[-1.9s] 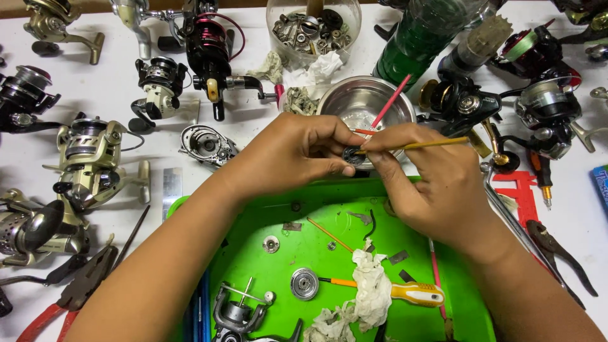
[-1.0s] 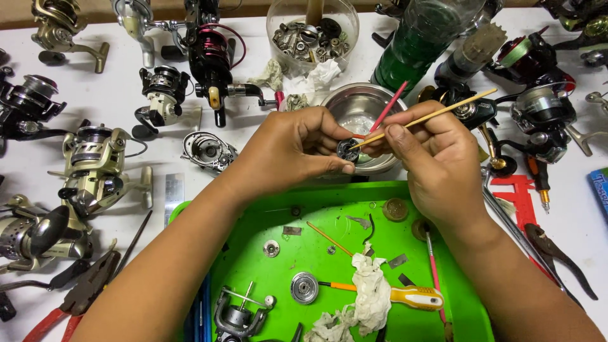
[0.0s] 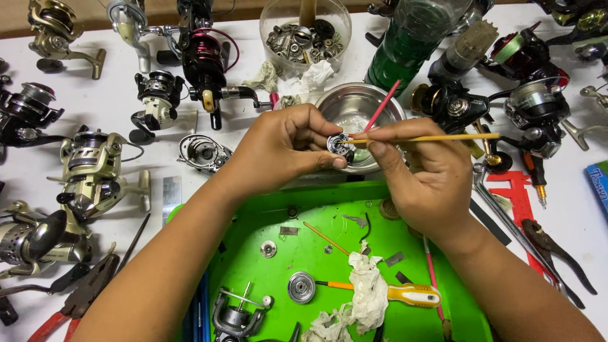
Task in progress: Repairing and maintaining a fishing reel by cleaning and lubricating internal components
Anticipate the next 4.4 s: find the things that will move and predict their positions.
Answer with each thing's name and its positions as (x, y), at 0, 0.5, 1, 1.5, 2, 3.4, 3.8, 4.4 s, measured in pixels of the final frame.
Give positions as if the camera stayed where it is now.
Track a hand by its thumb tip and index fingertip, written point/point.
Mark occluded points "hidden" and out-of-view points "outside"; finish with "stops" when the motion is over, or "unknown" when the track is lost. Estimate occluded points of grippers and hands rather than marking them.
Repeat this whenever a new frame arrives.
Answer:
small round reel clutch bearing: (340, 146) (341, 146) (339, 147) (283, 80) (279, 75) (299, 91) (311, 105) (332, 124)
thin wooden stick: (421, 139) (421, 137) (422, 123) (361, 126) (310, 129) (367, 122) (381, 107) (448, 99)
left hand: (342, 172)/(334, 141) (338, 169)/(332, 139) (341, 168)/(333, 138) (297, 96)/(278, 76) (296, 91)/(275, 70) (305, 106)/(303, 73) (314, 124)/(314, 86) (336, 145)/(336, 111)
right hand: (372, 143)/(367, 140) (378, 139)/(373, 134) (380, 133)/(377, 125) (331, 149)/(326, 144) (303, 148)/(301, 142) (347, 141)/(340, 134) (358, 128)/(350, 126) (391, 112)/(389, 102)

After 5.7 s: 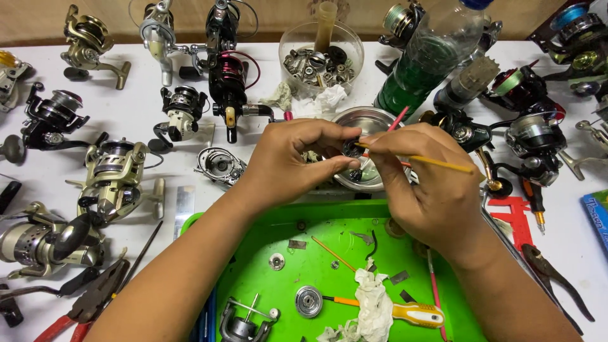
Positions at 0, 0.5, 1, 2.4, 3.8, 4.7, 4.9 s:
small round reel clutch bearing: (352, 148) (350, 150) (345, 153) (345, 150) (345, 161) stops
thin wooden stick: (418, 159) (412, 154) (398, 164) (402, 165) (399, 158) (395, 157) (389, 161)
left hand: (355, 165)/(356, 134) (351, 170)/(354, 138) (353, 171)/(341, 148) (351, 167)/(353, 137) (350, 186)/(342, 159) (350, 184)/(347, 162) (350, 182)/(352, 157)
right hand: (377, 151)/(374, 147) (373, 153)/(369, 148) (364, 156)/(362, 154) (364, 155)/(363, 151) (367, 164)/(360, 158) (368, 166)/(360, 160) (365, 166)/(359, 165)

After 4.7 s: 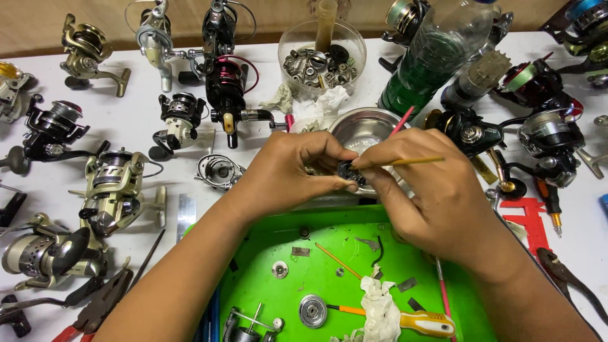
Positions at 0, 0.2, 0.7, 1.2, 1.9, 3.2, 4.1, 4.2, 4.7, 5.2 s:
small round reel clutch bearing: (349, 171) (347, 169) (348, 163) (346, 158) (342, 158) (348, 163) (353, 176) (353, 175) (333, 142) (323, 134)
thin wooden stick: (399, 162) (393, 167) (399, 161) (401, 170) (412, 158) (432, 114) (423, 137) (413, 149) (440, 119) (411, 126)
left hand: (353, 190)/(350, 167) (353, 188)/(355, 161) (352, 181)/(352, 154) (351, 176)/(348, 149) (351, 182)/(350, 148) (353, 187)/(353, 153) (358, 203)/(358, 172) (358, 202)/(359, 170) (343, 162)/(344, 132) (332, 149)/(333, 120)
right hand: (370, 172)/(362, 166) (367, 173)/(361, 172) (371, 170)/(366, 164) (370, 171)/(366, 165) (372, 165)/(367, 157) (399, 131)/(400, 122) (384, 155)/(380, 149) (378, 164)/(369, 159) (392, 135)/(386, 131) (384, 137)/(371, 132)

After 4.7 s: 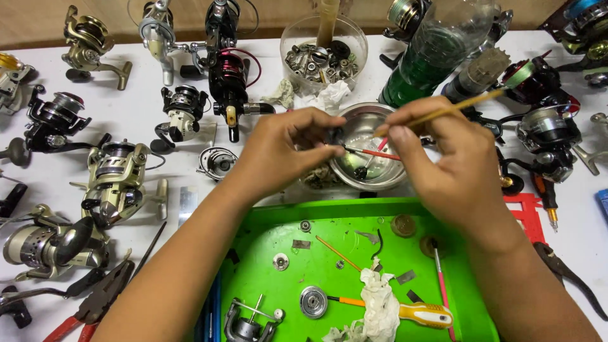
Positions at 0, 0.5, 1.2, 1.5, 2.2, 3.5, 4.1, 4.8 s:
small round reel clutch bearing: (334, 136) (324, 128) (326, 128) (327, 127) (338, 139) (343, 148) (343, 146) (339, 144)
thin wooden stick: (440, 112) (411, 120) (375, 156) (408, 152) (397, 175) (387, 180) (388, 173) (374, 178)
small red-handled paintbrush: (384, 155) (384, 155) (373, 152) (396, 136) (383, 144) (376, 149) (378, 148) (372, 150)
left hand: (344, 156)/(345, 127) (333, 144)/(334, 115) (327, 148)/(327, 116) (334, 145)/(331, 117) (345, 155)/(348, 126) (348, 164)/(354, 133) (346, 164)/(354, 131) (349, 159)/(349, 131)
right hand: (393, 128)/(387, 124) (384, 131)/(372, 126) (390, 156)/(395, 154) (424, 145)/(412, 135) (406, 135)/(398, 145) (385, 130)/(409, 153) (376, 142)/(408, 151) (409, 136)/(409, 171)

